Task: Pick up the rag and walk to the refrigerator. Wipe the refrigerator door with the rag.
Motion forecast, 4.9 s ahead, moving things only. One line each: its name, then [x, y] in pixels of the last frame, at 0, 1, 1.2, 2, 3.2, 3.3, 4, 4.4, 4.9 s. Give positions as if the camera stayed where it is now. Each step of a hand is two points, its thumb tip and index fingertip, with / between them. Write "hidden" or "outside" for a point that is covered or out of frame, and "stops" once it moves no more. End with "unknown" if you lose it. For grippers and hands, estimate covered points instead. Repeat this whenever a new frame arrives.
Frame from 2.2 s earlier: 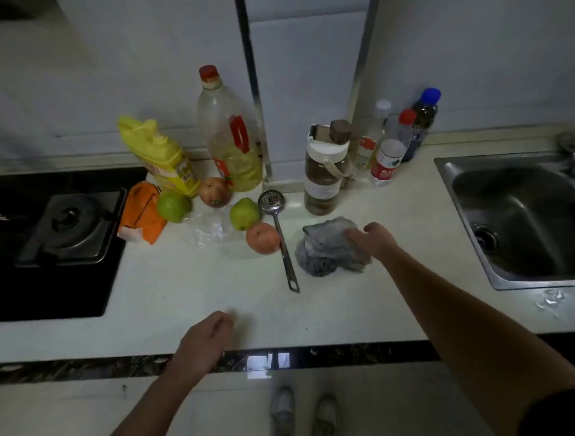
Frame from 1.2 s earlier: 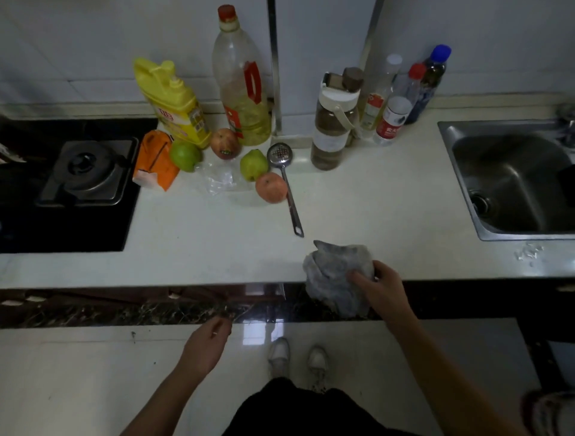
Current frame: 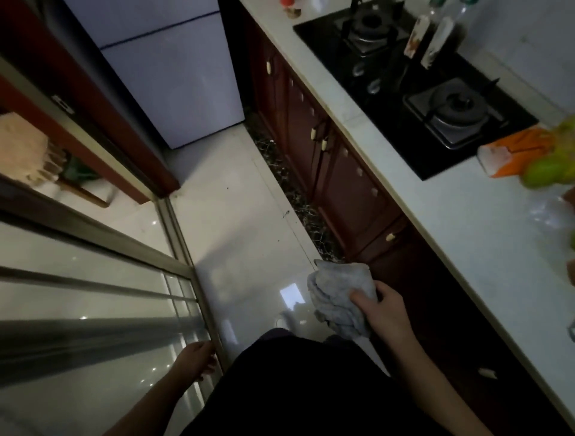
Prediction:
crumpled gray rag: [341, 296] [218, 130] [203, 107] [177, 41] outside outside outside outside outside
left hand: [213, 347]/[215, 362] [165, 245]/[173, 247] [152, 216]/[158, 217] [127, 124]/[133, 128] outside outside outside outside outside
right hand: [351, 293]/[354, 293] [220, 122]/[223, 122] [204, 101]/[206, 99] [176, 34]/[182, 38] outside outside outside outside outside

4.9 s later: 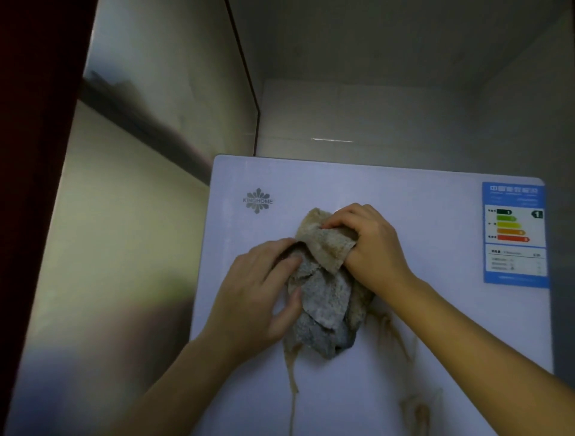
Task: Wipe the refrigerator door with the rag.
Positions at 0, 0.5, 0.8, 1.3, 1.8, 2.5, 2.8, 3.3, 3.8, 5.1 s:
crumpled gray rag: [327, 281] [326, 294] [322, 286] [311, 284] [309, 290] [417, 340] [412, 352] [391, 351] [377, 368] [331, 284]
left hand: [295, 285]/[294, 257] [313, 288]/[313, 254] [255, 280]/[252, 258] [239, 306]/[234, 276] [240, 310]/[234, 274] [248, 314]/[234, 277] [247, 321]/[236, 283] [244, 324]/[236, 284] [245, 325]/[237, 284] [238, 333]/[231, 296]
right hand: [326, 235]/[324, 226] [335, 284]/[328, 250] [345, 269]/[334, 246] [321, 280]/[325, 241] [306, 289]/[321, 243] [420, 339]/[431, 296] [413, 344]/[425, 303] [389, 329]/[410, 304] [368, 350]/[395, 320] [320, 268]/[333, 236]

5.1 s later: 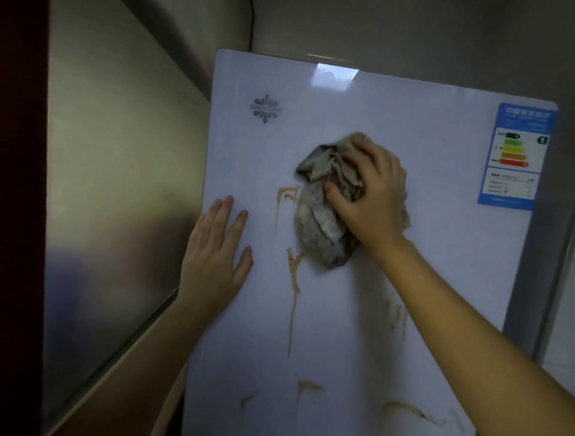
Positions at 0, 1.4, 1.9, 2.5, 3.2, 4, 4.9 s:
crumpled gray rag: [338, 200] [306, 243] [333, 246] [365, 233] [375, 291] [431, 285] [411, 332]
left hand: [245, 243]/[238, 208] [245, 245]/[239, 209] [244, 245]/[238, 210] [244, 245]/[237, 210] [250, 248]/[238, 212] [321, 251]/[312, 216] [321, 253]/[312, 217]
right hand: [328, 183]/[344, 152] [294, 231]/[302, 201] [325, 229]/[342, 202] [371, 218]/[395, 197] [369, 278]/[378, 248] [435, 271]/[451, 248] [412, 317]/[426, 294]

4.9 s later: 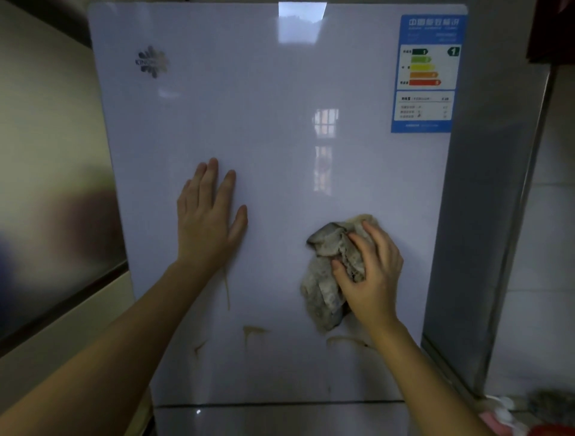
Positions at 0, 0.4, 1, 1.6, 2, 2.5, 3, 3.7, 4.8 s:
crumpled gray rag: [337, 270] [314, 256] [273, 280] [321, 270] [276, 284] [279, 277] [246, 231] [234, 279] [256, 279]
left hand: [239, 205]/[224, 170] [235, 205]/[224, 172] [186, 258]/[176, 227] [191, 262]/[176, 230] [189, 265]/[177, 233] [188, 266]/[177, 234] [179, 264]/[172, 239] stops
right hand: [336, 256]/[351, 232] [314, 240]/[336, 220] [271, 267]/[292, 242] [324, 256]/[355, 245] [272, 271]/[289, 245] [279, 265]/[303, 241] [239, 220]/[243, 188] [229, 269]/[233, 240] [259, 258]/[259, 242]

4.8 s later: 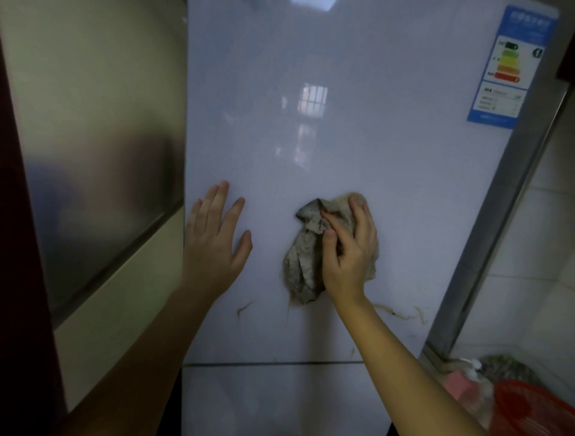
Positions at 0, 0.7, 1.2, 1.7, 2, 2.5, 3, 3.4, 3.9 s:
crumpled gray rag: [323, 245] [336, 265] [343, 274] [343, 274] [340, 278] [337, 275] [340, 217] [341, 220] [340, 227]
right hand: [331, 225]/[327, 210] [342, 247]/[349, 230] [349, 259]/[357, 243] [348, 261]/[351, 241] [339, 265]/[349, 241] [328, 266]/[342, 238] [336, 197]/[369, 179] [335, 201]/[357, 186] [361, 206]/[355, 186]

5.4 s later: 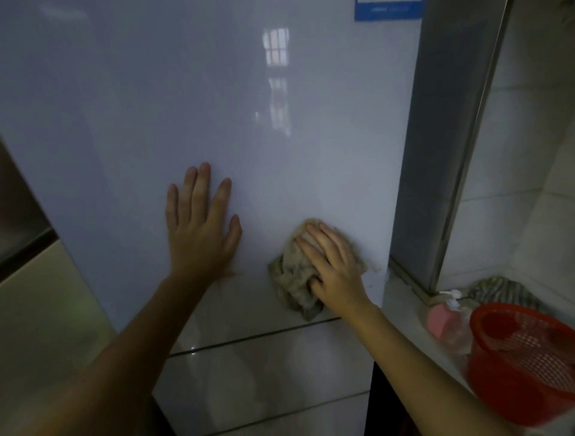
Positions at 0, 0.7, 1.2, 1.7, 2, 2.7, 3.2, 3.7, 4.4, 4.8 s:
crumpled gray rag: [308, 269] [351, 272] [342, 267] [341, 271] [341, 273] [343, 276] [306, 212] [269, 247] [229, 277] [230, 312]
left hand: [230, 212]/[218, 179] [232, 212]/[218, 177] [232, 213]/[217, 178] [232, 213]/[217, 177] [232, 213]/[217, 176] [232, 213]/[217, 178] [177, 214]/[155, 183] [132, 247]/[105, 217] [129, 274]/[104, 246] [126, 291]/[107, 265]
right hand: [312, 259]/[303, 234] [356, 267]/[362, 237] [352, 263]/[355, 233] [342, 268]/[339, 251] [340, 274]/[338, 251] [337, 266]/[354, 237] [282, 207]/[295, 166] [246, 252]/[231, 227] [208, 277]/[197, 255] [208, 312]/[195, 299]

